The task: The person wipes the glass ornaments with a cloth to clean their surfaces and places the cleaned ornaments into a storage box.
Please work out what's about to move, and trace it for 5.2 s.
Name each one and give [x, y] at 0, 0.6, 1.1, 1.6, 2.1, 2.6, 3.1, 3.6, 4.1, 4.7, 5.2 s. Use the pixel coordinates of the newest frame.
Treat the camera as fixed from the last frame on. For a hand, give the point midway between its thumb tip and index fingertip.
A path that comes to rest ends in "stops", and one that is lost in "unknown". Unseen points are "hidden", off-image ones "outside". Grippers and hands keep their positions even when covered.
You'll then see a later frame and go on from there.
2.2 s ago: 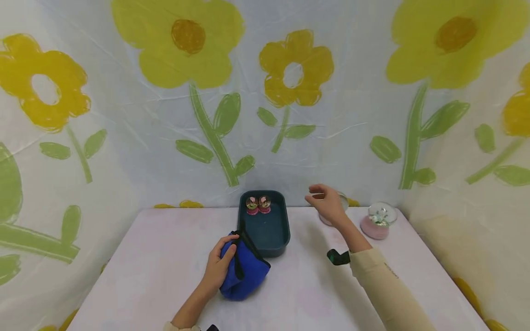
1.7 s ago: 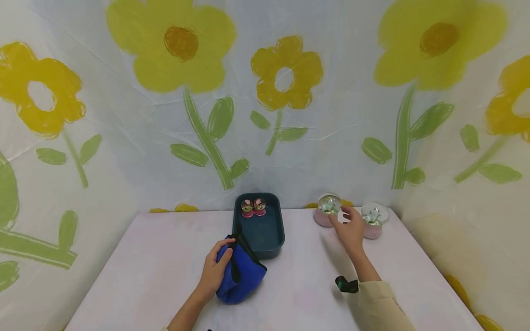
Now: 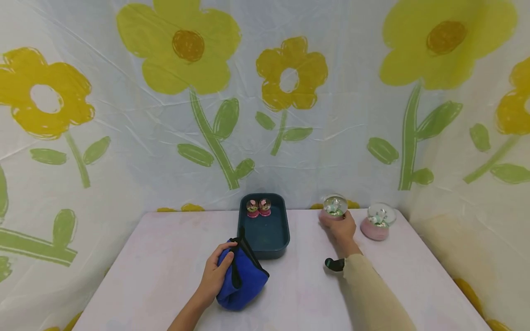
blue cloth with black trim: [242, 277] [240, 268] [245, 261] [247, 258] [245, 257] [247, 263] [252, 268] [253, 277] [250, 270] [240, 255] [247, 273]
snow globe with pink base: [333, 211] [333, 205] [315, 210] [278, 240] [273, 250] [269, 251] [266, 249] [270, 250] [267, 250] [260, 250] [267, 258]
left hand: [243, 248] [241, 242] [245, 234] [249, 226] [256, 230] [263, 242] [259, 234] [262, 246] [265, 241] [258, 238] [268, 243]
right hand: [341, 214] [339, 209] [326, 213] [294, 244] [288, 248] [284, 245] [284, 253] [291, 248] [285, 262] [282, 245] [288, 271]

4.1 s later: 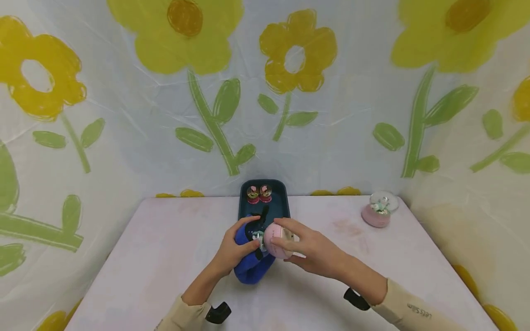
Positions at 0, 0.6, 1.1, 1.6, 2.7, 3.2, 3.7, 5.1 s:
blue cloth with black trim: [252, 258] [242, 244] [249, 262] [247, 251] [250, 238] [250, 252] [245, 247] [249, 255]
snow globe with pink base: [269, 239] [261, 238] [270, 247] [270, 243] [266, 226] [272, 237] [266, 237] [268, 243]
left hand: [268, 230] [260, 227] [270, 232] [271, 233] [257, 206] [269, 228] [265, 222] [255, 224]
right hand: [287, 252] [284, 234] [291, 260] [292, 242] [288, 229] [285, 238] stops

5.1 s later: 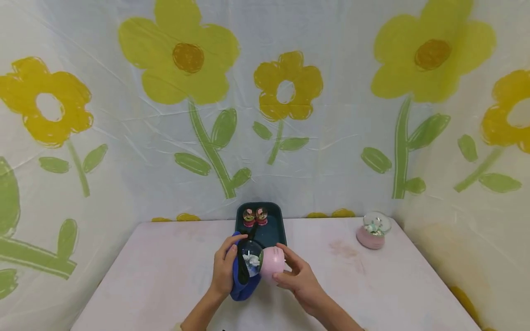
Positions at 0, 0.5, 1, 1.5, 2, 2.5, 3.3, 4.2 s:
blue cloth with black trim: [243, 273] [247, 278] [243, 276] [246, 281] stops
left hand: [250, 241] [255, 242] [251, 244] [256, 248] [251, 245] [251, 246] [256, 250] [259, 245]
right hand: [282, 258] [278, 274] [282, 261] [280, 266] [274, 278] [283, 261] [284, 260] [280, 272]

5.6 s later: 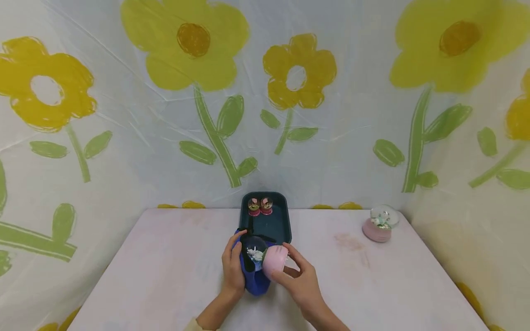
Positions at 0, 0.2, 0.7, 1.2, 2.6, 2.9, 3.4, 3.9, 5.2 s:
snow globe with pink base: [266, 257] [266, 259] [268, 258] [263, 261] [263, 260] [264, 256] [265, 267] [270, 271] [271, 252]
left hand: [252, 237] [255, 237] [265, 247] [258, 244] [258, 245] [255, 241] [256, 239] [263, 238] [267, 250]
right hand: [286, 257] [280, 262] [284, 258] [280, 263] [273, 268] [283, 256] [275, 271] [274, 265] [287, 248]

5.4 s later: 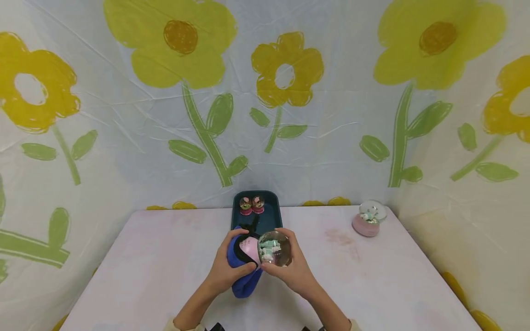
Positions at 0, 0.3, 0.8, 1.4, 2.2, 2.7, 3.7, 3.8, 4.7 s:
blue cloth with black trim: [243, 266] [239, 268] [242, 264] [243, 276] [240, 279] [243, 278] [245, 280] [246, 281] [242, 275]
snow globe with pink base: [264, 248] [259, 257] [262, 247] [263, 257] [261, 262] [266, 260] [268, 261] [267, 262] [259, 258]
right hand: [277, 246] [270, 256] [276, 246] [275, 258] [276, 260] [277, 257] [282, 259] [283, 263] [275, 266]

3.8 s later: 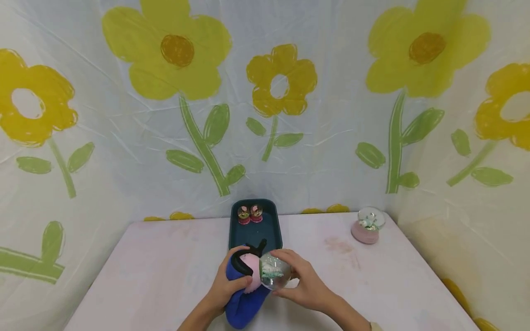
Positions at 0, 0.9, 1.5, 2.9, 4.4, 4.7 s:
blue cloth with black trim: [243, 291] [240, 285] [240, 277] [232, 283] [239, 281] [238, 278]
right hand: [281, 272] [273, 275] [274, 266] [268, 284] [280, 264] [278, 262]

